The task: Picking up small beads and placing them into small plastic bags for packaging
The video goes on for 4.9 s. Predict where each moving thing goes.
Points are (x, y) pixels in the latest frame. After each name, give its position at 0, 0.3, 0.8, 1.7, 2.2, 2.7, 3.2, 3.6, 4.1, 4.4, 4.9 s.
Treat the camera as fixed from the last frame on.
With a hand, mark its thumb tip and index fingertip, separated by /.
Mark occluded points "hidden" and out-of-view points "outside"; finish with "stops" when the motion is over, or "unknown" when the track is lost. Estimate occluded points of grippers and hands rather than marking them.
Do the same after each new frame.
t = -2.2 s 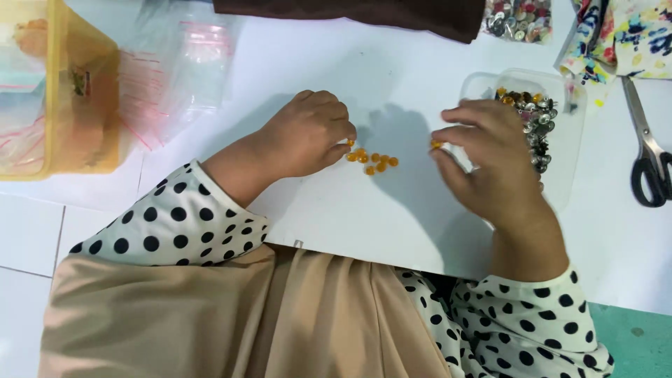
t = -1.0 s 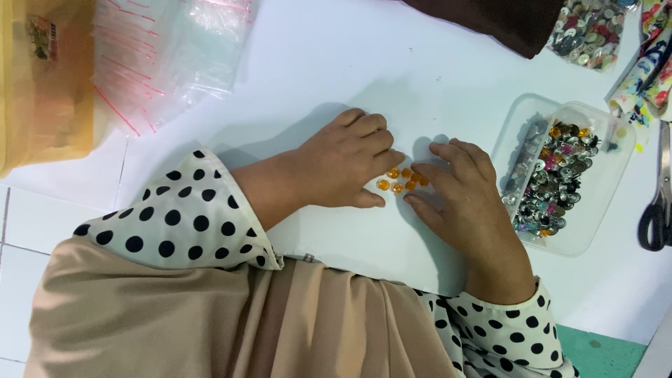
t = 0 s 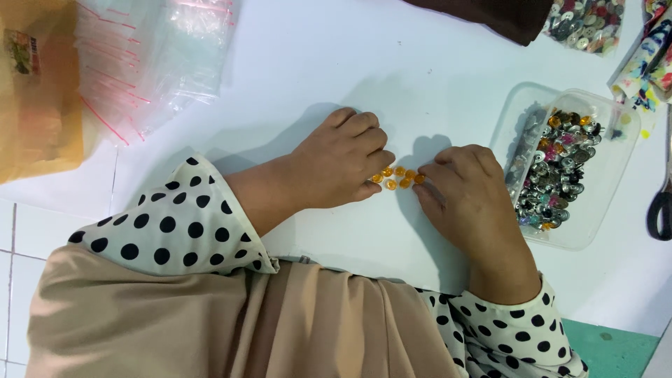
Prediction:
small clear zip bag with red seal: hidden hidden hidden hidden hidden hidden hidden hidden hidden (183, 43) (210, 45)
bunch of small orange beads: (399, 177) (399, 177) (398, 178) (398, 175) (398, 175) (398, 175) (388, 172) (404, 182) (401, 167) (400, 158) (400, 158)
left hand: (378, 184)/(382, 159) (375, 185)/(381, 159) (376, 184)/(381, 159) (366, 179)/(372, 156) (370, 178)/(374, 154) (366, 176)/(372, 158) (369, 184)/(381, 173) (374, 193)/(384, 174) (230, 220)/(218, 188) (218, 217)/(203, 189) (210, 218)/(205, 190)
right hand: (419, 183)/(425, 171) (419, 191)/(425, 178) (419, 187)/(423, 178) (408, 251)/(408, 225) (458, 353)/(432, 354) (434, 261)/(436, 262) (426, 175)/(402, 175) (416, 164)/(403, 166) (266, 189)/(252, 176) (219, 42)/(200, 26) (228, 22)/(214, 11)

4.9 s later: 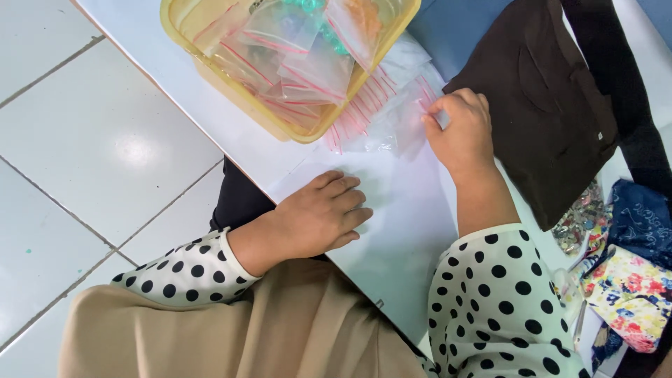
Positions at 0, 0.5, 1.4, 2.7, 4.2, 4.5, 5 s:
small clear zip bag with red seal: (414, 126) (468, 208) (488, 287) (476, 278) (470, 256) (473, 265) (474, 257)
left hand: (357, 235)/(365, 213) (384, 239)/(396, 214) (490, 316)/(491, 295) (478, 307)/(494, 288) (461, 277)/(491, 248) (468, 292)/(495, 263) (466, 281)/(497, 250)
right hand: (428, 121)/(434, 114) (489, 201)/(494, 206) (494, 288)/(489, 293) (478, 288)/(486, 276) (498, 276)/(497, 277) (501, 274)/(512, 273) (477, 266)/(471, 263)

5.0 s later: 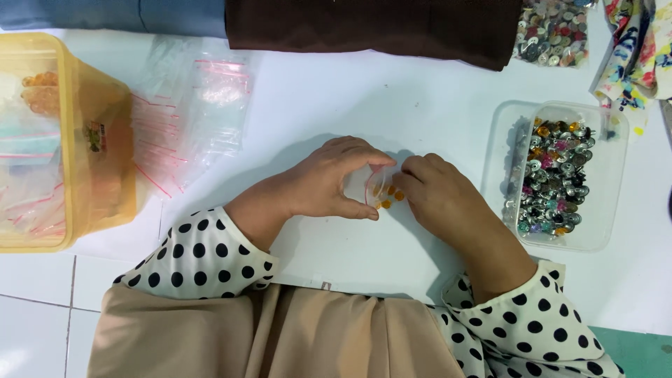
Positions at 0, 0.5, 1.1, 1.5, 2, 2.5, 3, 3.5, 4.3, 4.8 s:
small clear zip bag with red seal: (373, 186) (378, 199) (375, 196) (381, 201) (374, 211) (370, 190) (357, 204) (367, 194) (359, 181) (380, 208)
left hand: (377, 218)/(391, 162) (384, 234)/(400, 178) (380, 233)/(396, 174) (385, 238)/(402, 182) (379, 252)/(401, 193) (376, 223)/(391, 170) (362, 252)/(385, 186) (375, 227)/(389, 174) (374, 215)/(379, 156) (383, 235)/(397, 189)
right hand: (408, 182)/(401, 183) (391, 200)/(385, 201) (403, 199)/(406, 193) (399, 213)/(402, 197) (394, 196)/(392, 190) (411, 198)/(408, 193) (388, 201)/(394, 200) (409, 208)/(411, 194) (373, 214)/(372, 211) (401, 209)/(397, 207)

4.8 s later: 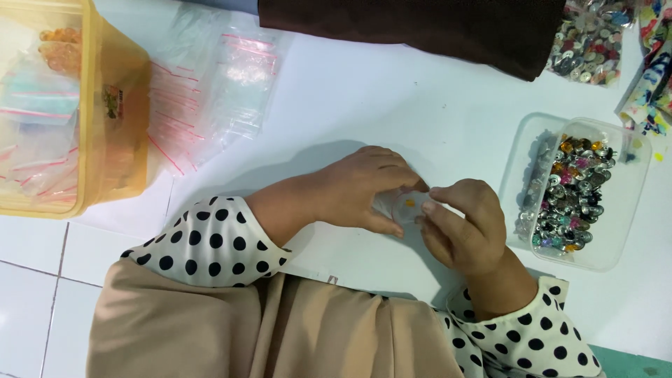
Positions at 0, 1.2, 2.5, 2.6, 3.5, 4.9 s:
small clear zip bag with red seal: (402, 206) (399, 193) (454, 110) (453, 119) (484, 141) (506, 93)
bunch of small orange beads: hidden hidden hidden hidden (455, 169) (496, 129)
left hand: (402, 234)/(422, 188) (405, 220)/(422, 176) (498, 149)/(469, 88) (506, 154)/(477, 79) (486, 129)/(481, 115) (495, 125)/(505, 98)
right hand: (425, 209)/(424, 206) (420, 199)/(413, 203) (453, 145)/(490, 123) (465, 139)/(471, 125) (535, 140)/(529, 131) (501, 130)/(526, 102)

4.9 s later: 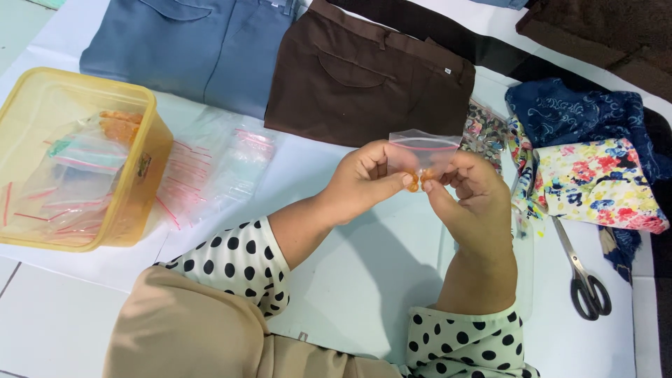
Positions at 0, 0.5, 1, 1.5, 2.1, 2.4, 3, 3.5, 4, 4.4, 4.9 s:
small clear zip bag with red seal: (421, 161) (419, 154) (413, 157) (416, 158) (418, 153) (424, 153) (423, 161) (423, 167) (419, 170) (420, 174) (419, 178)
bunch of small orange beads: (419, 181) (417, 180) (411, 180) (413, 182) (414, 177) (413, 182) (412, 185) (419, 187) (413, 190) (415, 193) (410, 197)
left hand: (418, 178)/(421, 163) (413, 177)/(414, 161) (417, 186)/(415, 161) (416, 183)/(419, 162) (410, 168)/(414, 161) (411, 165)/(416, 162) (407, 166)/(408, 155) (401, 170)/(409, 160) (404, 169)/(409, 159) stops
right hand: (422, 182)/(432, 165) (418, 190)/(431, 164) (420, 186)/(430, 157) (422, 182)/(426, 165) (423, 180)/(431, 160) (428, 171)/(431, 164) (429, 172)/(435, 162) (439, 170)/(442, 161) (439, 171)/(443, 158) (441, 172)/(447, 162) (443, 168)/(448, 162)

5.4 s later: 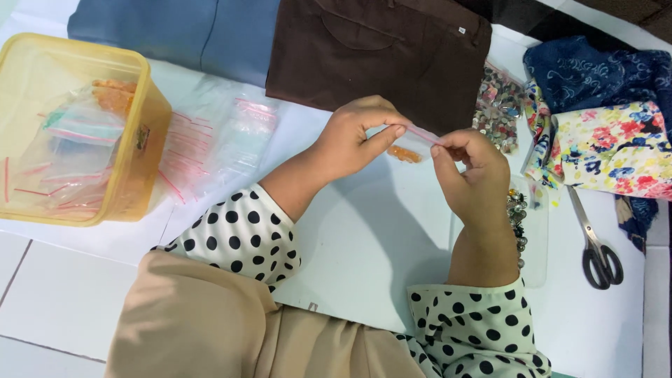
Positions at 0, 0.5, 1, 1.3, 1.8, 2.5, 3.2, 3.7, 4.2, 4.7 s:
small clear zip bag with red seal: (413, 144) (363, 212) (362, 207) (362, 208) (361, 211) (360, 204) stops
bunch of small orange beads: (404, 154) (364, 194) stops
left hand: (403, 127)/(409, 126) (345, 241)/(345, 222) (336, 256)/(356, 226) (332, 249)/(350, 226) (333, 240)/(341, 230) (334, 233)/(342, 226) (333, 234)/(341, 227) (332, 233)/(340, 226) (336, 236)/(342, 223) (345, 223)/(341, 219)
right hand: (437, 146)/(440, 142) (386, 228)/(379, 230) (365, 239)/(361, 224) (371, 237)/(368, 225) (369, 230)/(370, 225) (358, 226)/(351, 219) (373, 225)/(372, 221) (370, 226)/(371, 223) (368, 234)/(370, 223) (364, 241)/(364, 224)

